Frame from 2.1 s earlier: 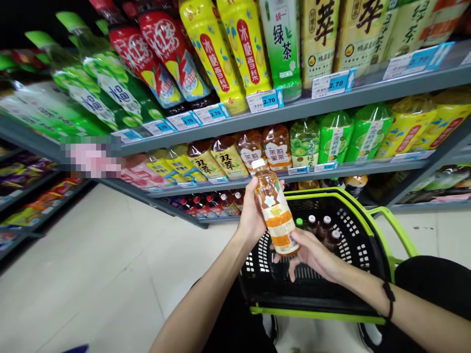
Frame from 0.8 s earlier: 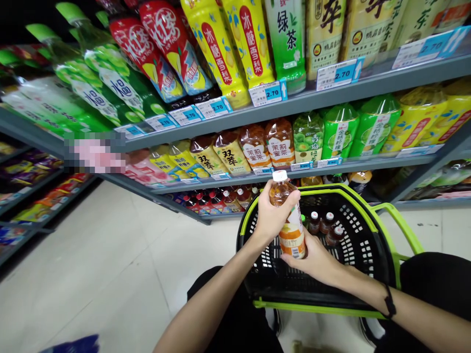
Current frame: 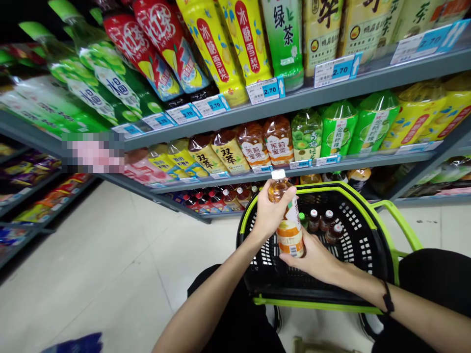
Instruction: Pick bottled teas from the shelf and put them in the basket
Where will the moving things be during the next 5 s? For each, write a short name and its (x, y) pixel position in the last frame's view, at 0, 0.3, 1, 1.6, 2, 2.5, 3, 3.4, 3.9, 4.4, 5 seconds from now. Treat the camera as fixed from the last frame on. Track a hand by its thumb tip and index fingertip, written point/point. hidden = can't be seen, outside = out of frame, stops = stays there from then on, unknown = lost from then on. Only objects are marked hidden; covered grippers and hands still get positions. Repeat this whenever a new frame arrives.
jasmine honey tea bottle with orange label: (287, 216) (287, 215) (286, 210) (279, 202) (282, 200) (277, 196) (278, 204) (282, 207) (286, 208) (283, 210) (291, 211)
right hand: (282, 256)/(283, 232) (282, 255)/(284, 232) (288, 235)/(284, 231) (298, 219)/(289, 211) (303, 222)/(307, 193) (301, 216)/(300, 195) (302, 215)/(289, 226) (286, 236)/(287, 222) (300, 224)/(283, 226) (294, 232)/(288, 220) (308, 208)/(285, 218)

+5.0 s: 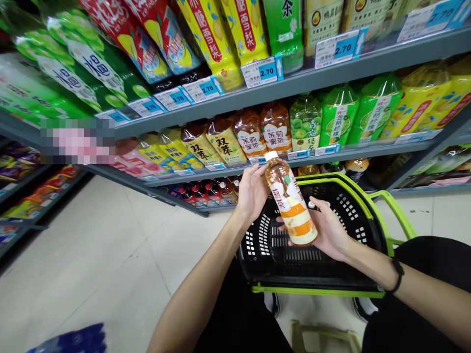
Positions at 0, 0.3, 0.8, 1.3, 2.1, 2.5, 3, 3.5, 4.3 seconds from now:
jasmine honey tea bottle with orange label: (289, 200) (288, 201) (293, 201) (278, 204) (277, 200) (273, 198) (276, 194) (279, 194) (285, 193)
left hand: (264, 162)/(282, 162) (266, 164)/(281, 163) (265, 162)/(281, 165) (273, 168)/(274, 168) (273, 170)/(271, 165) (259, 161)/(266, 164) (251, 162)/(259, 165) (254, 164)/(259, 167) (280, 177)/(275, 173)
right hand: (307, 198)/(283, 209) (311, 196)/(282, 210) (312, 201)/(287, 216) (287, 227)/(283, 208) (290, 214)/(288, 207) (288, 220)/(283, 217) (292, 217)/(295, 197) (295, 219)/(301, 196) (319, 190)/(312, 207)

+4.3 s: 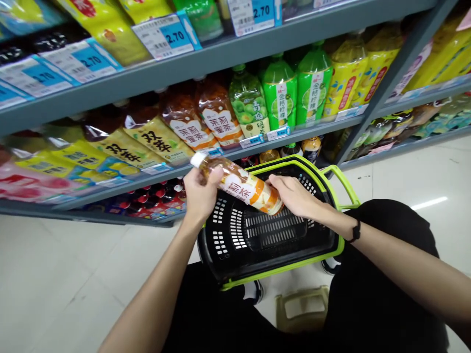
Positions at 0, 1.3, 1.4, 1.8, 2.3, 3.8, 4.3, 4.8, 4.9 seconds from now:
jasmine honey tea bottle with orange label: (240, 184) (281, 206) stops
green plum tea bottle with green cap: hidden hidden hidden outside outside hidden (233, 208) (241, 187) (239, 192)
right hand: (270, 176)/(267, 193) (270, 180)/(284, 181) (271, 180)/(285, 180) (275, 184)/(290, 181) (277, 71)/(270, 84) unknown

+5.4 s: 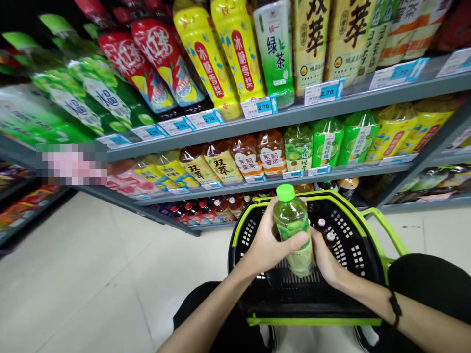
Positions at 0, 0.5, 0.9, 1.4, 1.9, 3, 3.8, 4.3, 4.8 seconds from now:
green plum tea bottle with green cap: (294, 231) (312, 247) (314, 266) (317, 272) (288, 236) (272, 222) (279, 218) (278, 220) (279, 224)
left hand: (307, 236)/(296, 200) (324, 259)/(311, 207) (334, 274)/(307, 224) (336, 268)/(304, 227) (296, 218)/(289, 202) (245, 193)/(253, 194) (247, 195)/(260, 185) (260, 193)/(264, 190) (255, 193)/(263, 191)
right hand: (305, 224)/(288, 230) (312, 230)/(291, 257) (302, 243)/(299, 311) (293, 254)/(301, 321) (298, 230)/(277, 242) (293, 250)/(299, 222) (303, 223)/(285, 240) (290, 238)/(287, 235) (291, 246)/(288, 238)

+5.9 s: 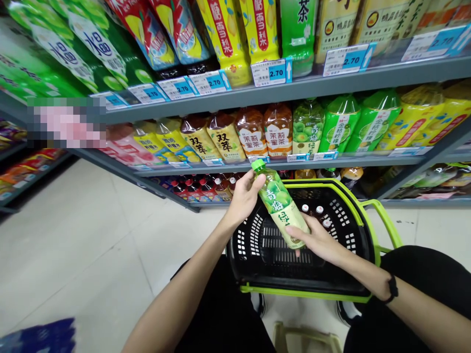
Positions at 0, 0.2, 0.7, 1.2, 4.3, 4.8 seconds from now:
green plum tea bottle with green cap: (281, 205) (282, 204) (278, 226) (279, 225) (291, 227) (291, 227)
left hand: (267, 173)/(271, 172) (274, 183)/(274, 176) (280, 231)/(278, 219) (277, 230)/(274, 222) unknown
right hand: (282, 228)/(281, 222) (286, 228)/(292, 215) (304, 233)/(308, 223) (306, 235)/(310, 230) unknown

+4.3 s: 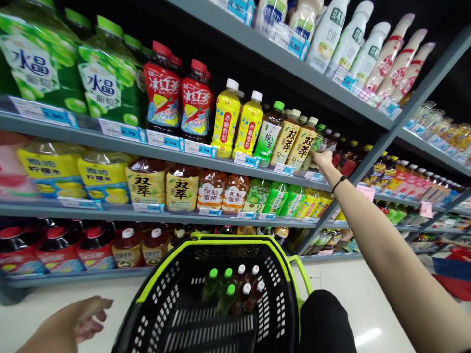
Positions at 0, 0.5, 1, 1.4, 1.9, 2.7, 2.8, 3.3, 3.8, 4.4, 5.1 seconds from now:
green plum tea bottle with green cap: hidden (343, 173) (266, 262) (258, 280) (248, 262) (254, 280) stops

